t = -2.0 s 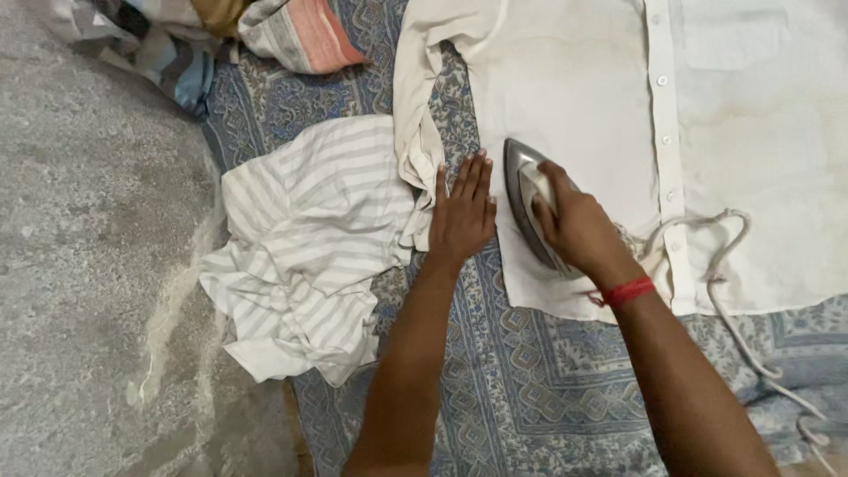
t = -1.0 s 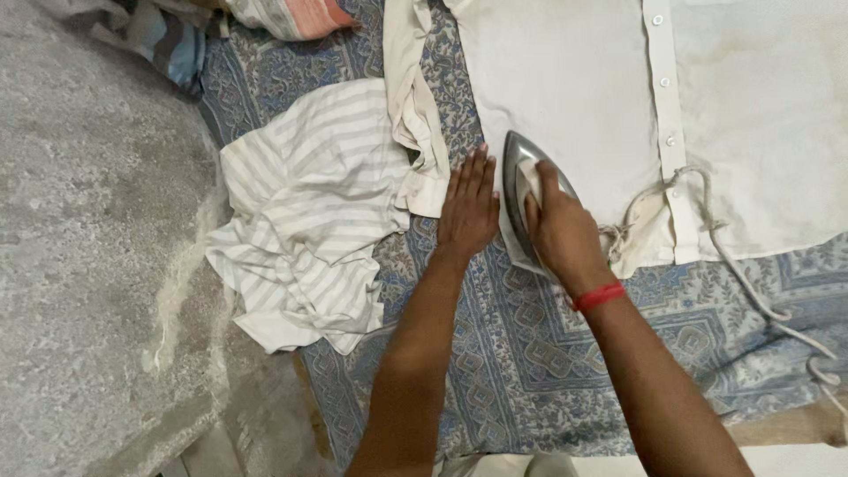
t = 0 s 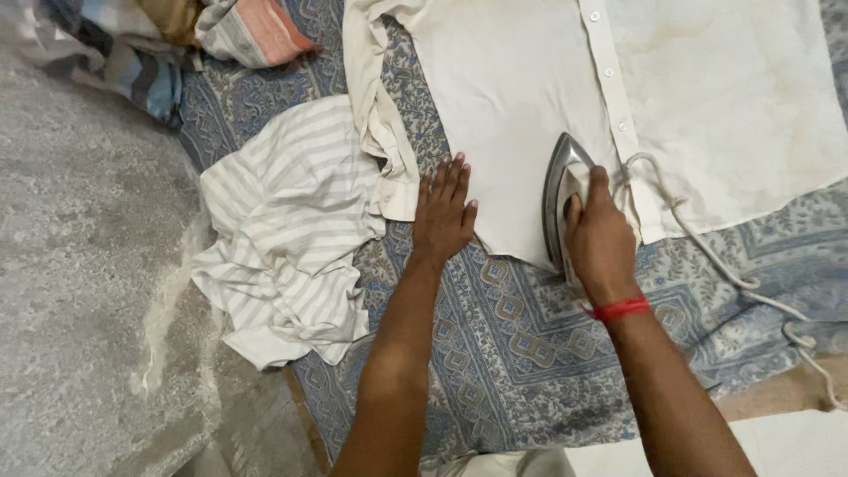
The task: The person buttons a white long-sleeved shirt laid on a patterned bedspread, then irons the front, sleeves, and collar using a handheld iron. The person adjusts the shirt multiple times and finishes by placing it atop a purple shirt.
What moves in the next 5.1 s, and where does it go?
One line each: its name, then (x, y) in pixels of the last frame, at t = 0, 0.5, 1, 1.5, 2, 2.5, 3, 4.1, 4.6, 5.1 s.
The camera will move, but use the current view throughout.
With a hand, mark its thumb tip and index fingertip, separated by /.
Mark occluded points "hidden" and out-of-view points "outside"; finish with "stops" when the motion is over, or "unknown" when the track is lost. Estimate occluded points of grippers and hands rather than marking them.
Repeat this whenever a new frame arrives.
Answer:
white and grey corded iron: (572, 203) (612, 235) (815, 429) outside outside outside outside outside outside outside
left hand: (474, 201)/(465, 164) (468, 201)/(462, 163) (468, 213)/(455, 172) (556, 201)/(550, 166) (842, 122)/(824, 85) (788, 127)/(773, 98) (704, 163)/(683, 141) (763, 177)/(747, 153) (782, 185)/(766, 159) (784, 197)/(766, 171)
right hand: (575, 199)/(596, 172) (614, 228)/(646, 201) (799, 330)/(817, 310) outside outside outside outside outside outside outside

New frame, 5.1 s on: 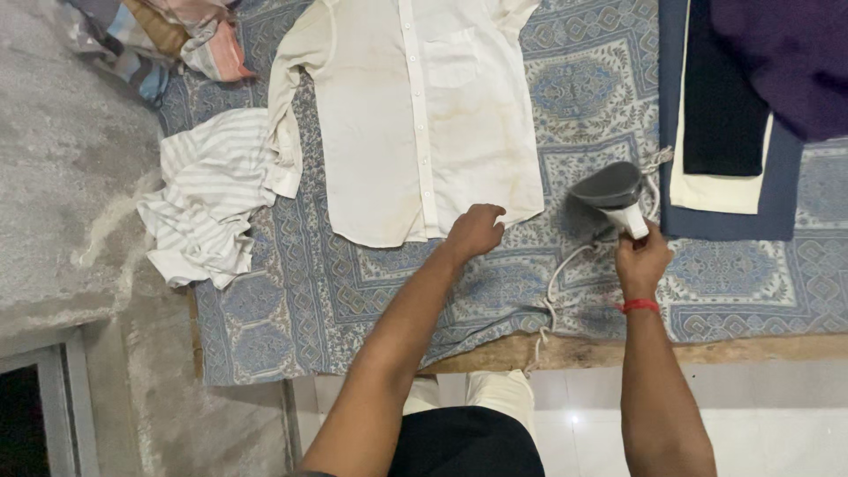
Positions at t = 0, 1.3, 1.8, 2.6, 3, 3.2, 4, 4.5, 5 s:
white and grey corded iron: (611, 197) (668, 136) (627, 140) (605, 181) (602, 177) (604, 178) (595, 184) hidden hidden
white long-sleeved shirt: (419, 106) (419, 106) (419, 106) (419, 106) (419, 106) (419, 106) (419, 106) (419, 106) (407, 84)
grey and white striped garment: (205, 196) (205, 196) (205, 196) (205, 196) (205, 196) (205, 196) (205, 196) (215, 215) (189, 238)
left hand: (501, 225)/(502, 211) (533, 237)/(538, 220) (520, 234)/(522, 219) (516, 241)/(517, 226) (512, 246)/(515, 230) (511, 249)/(514, 235) (395, 229)/(393, 216) (292, 162)/(277, 140) (192, 225)/(180, 231)
right hand: (626, 227)/(638, 214) (657, 168)/(675, 162) (614, 169)/(631, 156) (589, 201)/(602, 192) (587, 200)/(608, 191) (588, 202)/(616, 190) (411, 198)/(413, 180) (329, 154)/(329, 133) (369, 118)/(360, 106)

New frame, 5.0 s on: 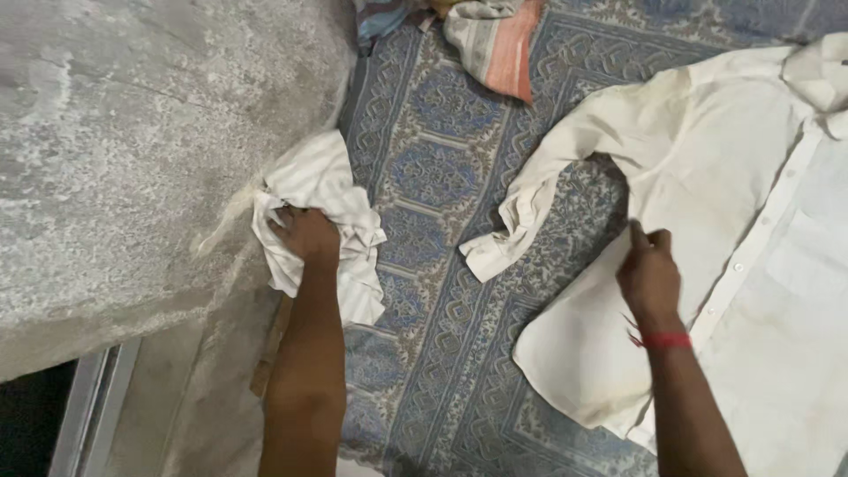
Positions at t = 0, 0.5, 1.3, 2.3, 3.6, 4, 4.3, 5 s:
white and grey corded iron: hidden hidden hidden hidden outside outside outside (502, 221)
white long-sleeved shirt: (735, 265) (731, 266) (718, 269) (719, 287) (717, 266) stops
grey and white striped garment: (321, 225) (363, 232) stops
left hand: (333, 216)/(316, 214) (480, 237)/(485, 205) (434, 267)/(429, 243) (457, 239)/(454, 220) outside (712, 466)/(721, 420) (582, 356)/(572, 318) (417, 234)/(403, 212)
right hand: (636, 251)/(633, 225) (667, 252)/(675, 219) (679, 261)/(667, 248) (542, 260)/(534, 228) outside outside (744, 434)/(705, 429) (492, 221)/(503, 210)

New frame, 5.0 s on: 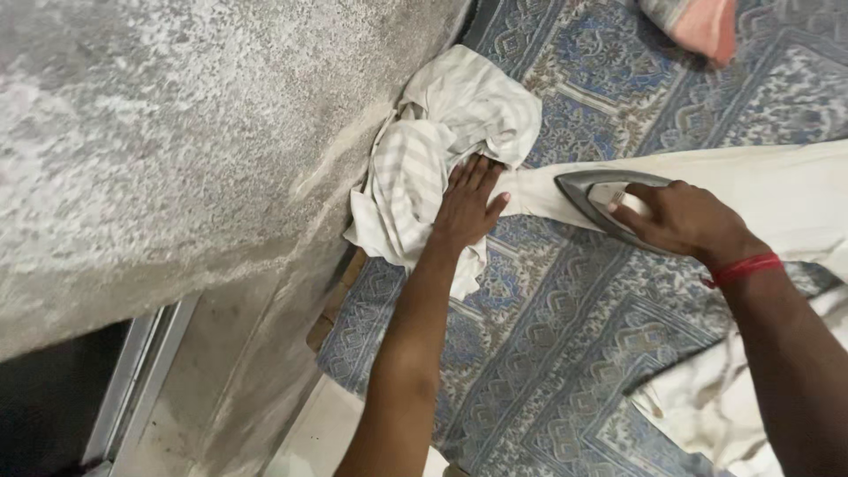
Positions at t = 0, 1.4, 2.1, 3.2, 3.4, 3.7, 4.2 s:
white and grey corded iron: (627, 208) (652, 229) (700, 256) (777, 255) (761, 280) (797, 277) (792, 285)
left hand: (505, 193)/(496, 163) (611, 221)/(622, 177) (616, 221)/(623, 184) (673, 232)/(689, 196) stops
right hand: (610, 205)/(621, 194) (655, 213)/(681, 225) (717, 230)/(729, 256) (837, 227)/(780, 268) (817, 246)/(767, 283) outside/(803, 290) outside/(798, 291)

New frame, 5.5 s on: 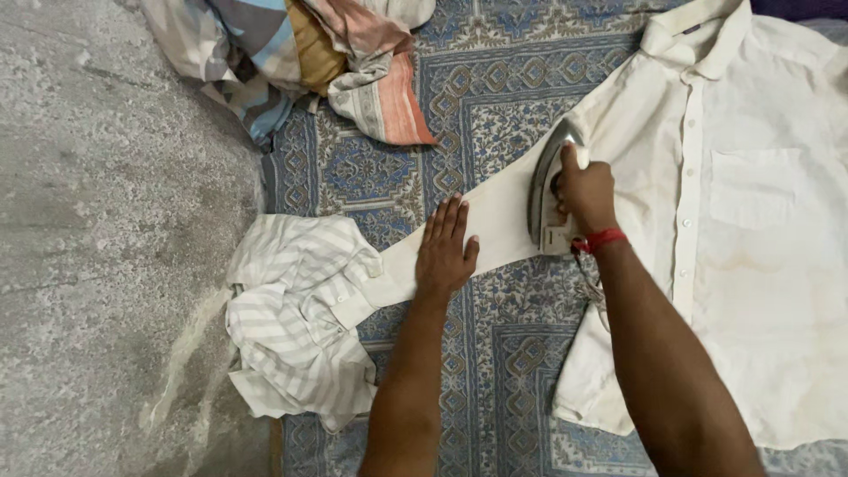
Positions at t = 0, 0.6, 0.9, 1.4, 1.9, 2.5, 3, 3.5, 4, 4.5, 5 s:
white and grey corded iron: (556, 188) (689, 449) outside outside outside outside stops
white long-sleeved shirt: (685, 232) (685, 232) (685, 232) (685, 232) (685, 232) (685, 232) (650, 240) (613, 279) (612, 291) (642, 265) (628, 273)
left hand: (473, 238)/(463, 202) (473, 229)/(456, 189) (547, 255)/(539, 214) (787, 348)/(790, 310) (801, 317)/(801, 279) (788, 247)/(792, 216) (778, 101)/(802, 65) (616, 183)/(599, 179) (635, 214)/(615, 208) (664, 160)/(656, 151) (721, 242)/(720, 199)
right hand: (565, 145)/(561, 182) (670, 405)/(683, 402) outside outside outside (845, 379)/outside (781, 198)/(784, 197) (668, 299)/(665, 300) (806, 217)/(824, 211) outside (817, 415)/outside

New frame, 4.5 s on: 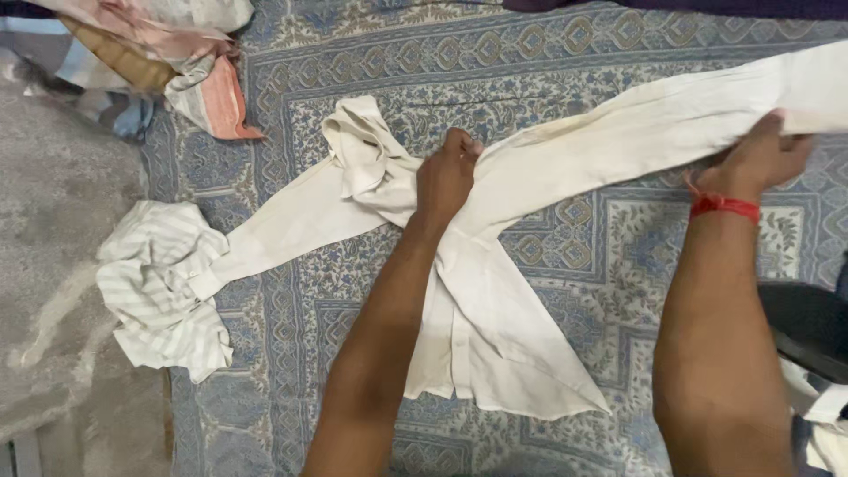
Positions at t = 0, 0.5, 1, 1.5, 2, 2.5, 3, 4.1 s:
white and grey corded iron: (808, 347) (808, 347) (722, 296) (466, 206) (487, 197) (513, 176) (560, 169) (700, 149)
left hand: (473, 151)/(466, 142) (534, 228)/(531, 186) (453, 210)/(439, 177) (449, 208)/(430, 172) (454, 203)/(439, 168) (492, 190)/(479, 156) (504, 190)/(491, 150) (574, 160)/(575, 120)
right hand: (774, 111)/(791, 110) (625, 394)/(655, 396) (713, 347)/(738, 314) (474, 203)/(501, 200) (493, 191)/(522, 193) (519, 178)/(549, 183) (564, 172)/(594, 182) (703, 131)/(736, 148)

